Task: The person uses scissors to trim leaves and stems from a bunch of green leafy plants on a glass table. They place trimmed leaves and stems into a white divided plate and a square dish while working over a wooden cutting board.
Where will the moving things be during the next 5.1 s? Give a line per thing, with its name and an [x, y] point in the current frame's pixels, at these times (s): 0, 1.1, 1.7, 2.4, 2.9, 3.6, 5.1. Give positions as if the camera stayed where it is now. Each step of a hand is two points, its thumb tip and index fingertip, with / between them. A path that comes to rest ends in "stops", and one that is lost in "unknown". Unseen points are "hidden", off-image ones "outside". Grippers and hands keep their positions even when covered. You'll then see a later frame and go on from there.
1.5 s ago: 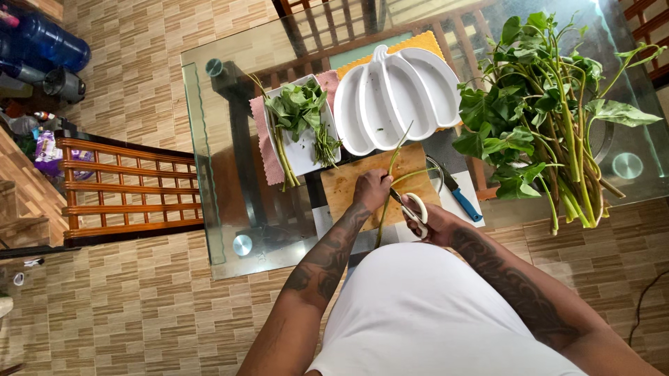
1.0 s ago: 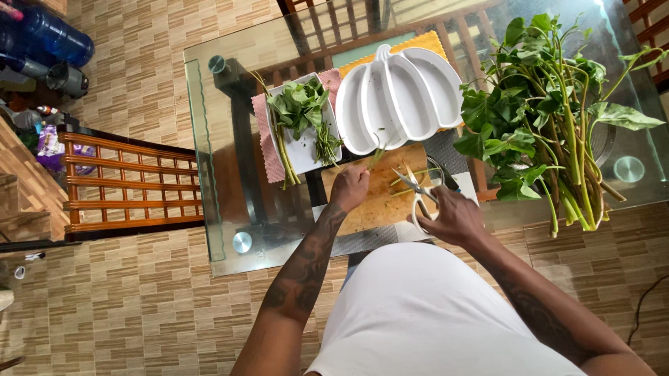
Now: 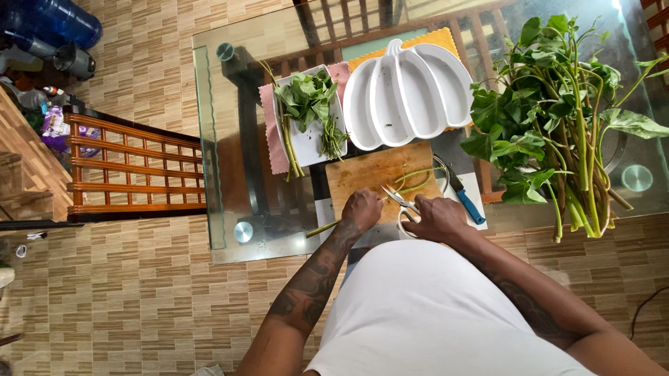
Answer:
white-handled scissors: [408, 208] [422, 194] [435, 209] [458, 169] [449, 167] [448, 168] [478, 169]
long bare green stem: [350, 216] [359, 218] [353, 202] [303, 141] stops
thin green stalk pieces: [415, 176] [415, 176] [415, 176] [422, 169] [390, 164] [331, 151] [346, 133]
left hand: [384, 201]/[376, 203] [386, 202]/[383, 204] [364, 192]/[361, 186] [414, 184]/[416, 172] [395, 178]/[394, 178] [355, 164]/[342, 158] [294, 134]/[282, 131]
right hand: [403, 224]/[423, 212] [430, 176]/[419, 206] [428, 201]/[432, 215] [459, 187]/[470, 176] [445, 177]/[452, 169] [437, 187]/[445, 178] [551, 142]/[556, 135]

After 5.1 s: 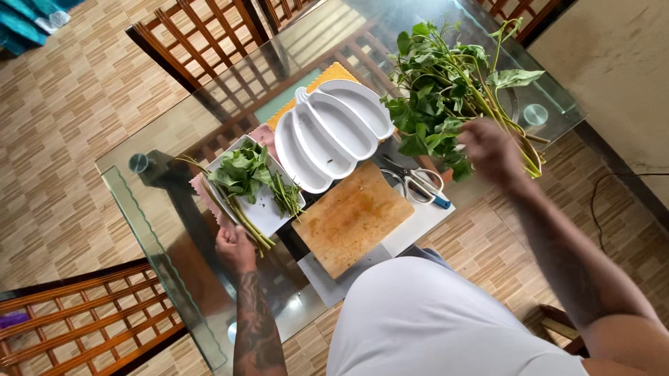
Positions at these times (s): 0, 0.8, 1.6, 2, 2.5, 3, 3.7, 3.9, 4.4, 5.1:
white-handled scissors: [415, 182] [415, 182] [415, 182] [411, 188] [375, 241] [382, 227] [393, 234] [397, 232] [389, 209] [396, 221]
green stem with three leaves: hidden [490, 155] [282, 252] [253, 267] [302, 231] [329, 231] [341, 230] [339, 230] [348, 233] [350, 237]
left hand: [240, 225]/[227, 227] [331, 203]/[325, 197] [278, 241]/[283, 240] [256, 253]/[261, 257] [307, 221]/[310, 219] [341, 224]/[344, 226] [343, 226]/[348, 226] [341, 228]/[346, 227] [350, 231]/[355, 229] [355, 234]/[355, 234]
right hand: [458, 144]/[458, 136] [465, 102]/[451, 98] [420, 197]/[425, 186] [420, 201]/[429, 196] [381, 243]/[379, 248] [385, 214]/[381, 229] [388, 222]/[395, 240] [394, 221]/[397, 239] [383, 191]/[385, 214] [389, 208]/[394, 226]

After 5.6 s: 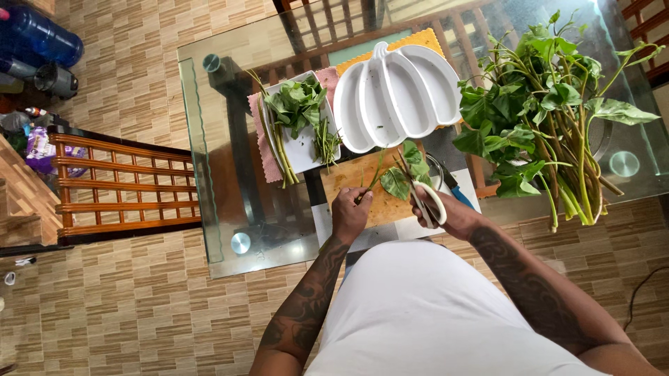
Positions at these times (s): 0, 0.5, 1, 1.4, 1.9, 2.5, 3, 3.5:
white-handled scissors: [420, 194] [423, 193] [425, 200] [422, 197] [425, 197] [420, 202] [400, 208] [390, 216]
green stem with three leaves: [363, 195] [363, 199] [364, 199] [364, 199] [365, 202] [363, 209] [353, 217] [341, 215]
left hand: [371, 193]/[367, 191] [373, 197]/[370, 196] [371, 196]/[373, 197] [371, 196]/[372, 195] [375, 198]/[375, 195] [380, 198]/[380, 197] [367, 205]/[367, 204] [347, 210]/[344, 208]
right hand: [419, 187]/[417, 204] [422, 182]/[418, 204] [426, 187]/[419, 214] [429, 176]/[418, 208] [431, 177]/[418, 214] [424, 181]/[414, 216] [397, 196]/[397, 218] [383, 214]/[396, 230]

